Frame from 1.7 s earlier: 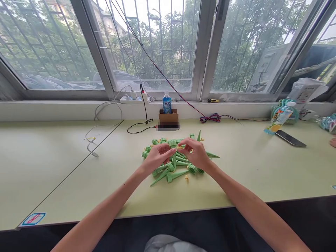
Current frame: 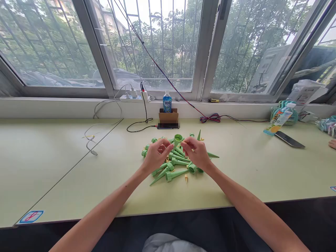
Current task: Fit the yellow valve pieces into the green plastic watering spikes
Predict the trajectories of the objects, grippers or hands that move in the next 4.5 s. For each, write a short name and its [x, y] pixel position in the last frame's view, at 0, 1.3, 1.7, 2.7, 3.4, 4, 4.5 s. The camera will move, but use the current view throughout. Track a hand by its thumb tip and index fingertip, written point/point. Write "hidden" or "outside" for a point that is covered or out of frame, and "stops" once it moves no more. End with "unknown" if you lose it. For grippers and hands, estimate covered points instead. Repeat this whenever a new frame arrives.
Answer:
green watering spike: [177, 141] [175, 149] [175, 146] [177, 155] [177, 149] stops
left hand: [175, 145]/[171, 149] [176, 151]/[172, 162] [177, 155]/[177, 157] [176, 148]/[174, 161] [177, 155]/[179, 149] [174, 149]/[171, 152] [177, 150]/[172, 159]
right hand: [182, 143]/[184, 148] [180, 146]/[185, 155] [180, 145]/[188, 154] [180, 147]/[183, 153] [180, 144]/[187, 155] [180, 144]/[184, 153] [179, 147]/[182, 154]

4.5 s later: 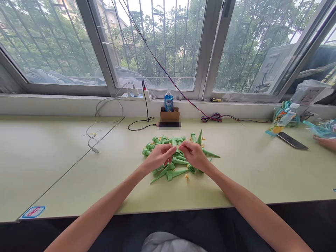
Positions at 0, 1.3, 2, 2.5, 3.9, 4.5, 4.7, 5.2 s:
left hand: [178, 149]/[172, 158] [177, 149]/[171, 147] [176, 146]/[177, 154] [177, 149]/[175, 158] [179, 150]/[176, 152] [176, 144]/[181, 160] [176, 146]/[178, 160] [180, 155]/[178, 156]
right hand: [180, 147]/[183, 153] [180, 144]/[185, 153] [182, 144]/[184, 152] [181, 146]/[186, 154] [184, 139]/[189, 150] [182, 145]/[188, 154] stops

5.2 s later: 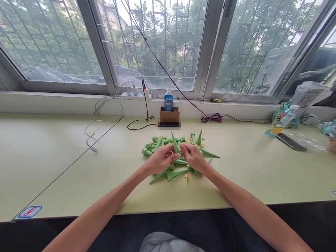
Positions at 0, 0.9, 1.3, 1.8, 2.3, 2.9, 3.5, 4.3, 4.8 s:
green watering spike: [175, 145] [178, 147] [178, 153] [177, 154] [176, 151] [175, 149] [173, 160] stops
left hand: [180, 155]/[178, 156] [175, 143]/[174, 149] [180, 149]/[175, 154] [181, 152]/[178, 149] [180, 154]/[178, 146] [179, 153]/[178, 146] [176, 148]/[172, 144] [174, 149]/[172, 148] [174, 147]/[172, 149]
right hand: [180, 145]/[186, 155] [182, 142]/[185, 151] [180, 146]/[186, 154] [179, 146]/[188, 154] [180, 145]/[188, 154] [180, 144]/[188, 154] [182, 143]/[184, 153] [181, 143]/[185, 154] [181, 158]/[187, 160]

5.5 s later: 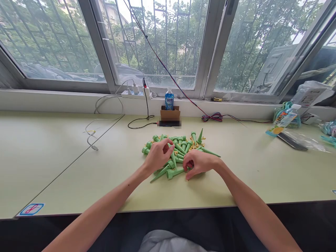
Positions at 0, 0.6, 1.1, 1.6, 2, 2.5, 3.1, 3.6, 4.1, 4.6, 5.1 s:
yellow valve piece: [187, 176] [186, 175] [184, 171] [182, 155] [180, 155] [179, 156] hidden hidden [178, 149] stops
left hand: [175, 146]/[174, 148] [175, 147]/[174, 149] [175, 146]/[174, 150] [181, 154]/[177, 157] [181, 158]/[179, 158] [181, 159]/[182, 159] [178, 155]/[178, 160] [178, 150]/[177, 156] [177, 150]/[177, 154] [173, 145]/[172, 147] [173, 149]/[173, 147]
right hand: [186, 180]/[189, 174] [185, 176]/[188, 174] [183, 170]/[187, 171] [183, 154]/[186, 157] [182, 153]/[184, 156] [180, 153]/[183, 157] [179, 152]/[182, 156] [180, 150]/[176, 151] [179, 150]/[178, 149] stops

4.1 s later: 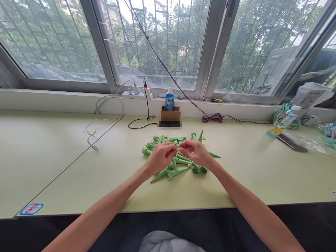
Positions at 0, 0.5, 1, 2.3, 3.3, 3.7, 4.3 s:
green watering spike: hidden hidden [171, 146] [177, 150] [177, 154] [173, 155] [173, 155]
left hand: [177, 150]/[177, 155] [173, 146]/[172, 148] [173, 149]/[173, 148] [176, 147]/[174, 149] [179, 144]/[173, 148] [179, 148]/[171, 147] [176, 148]/[169, 147]

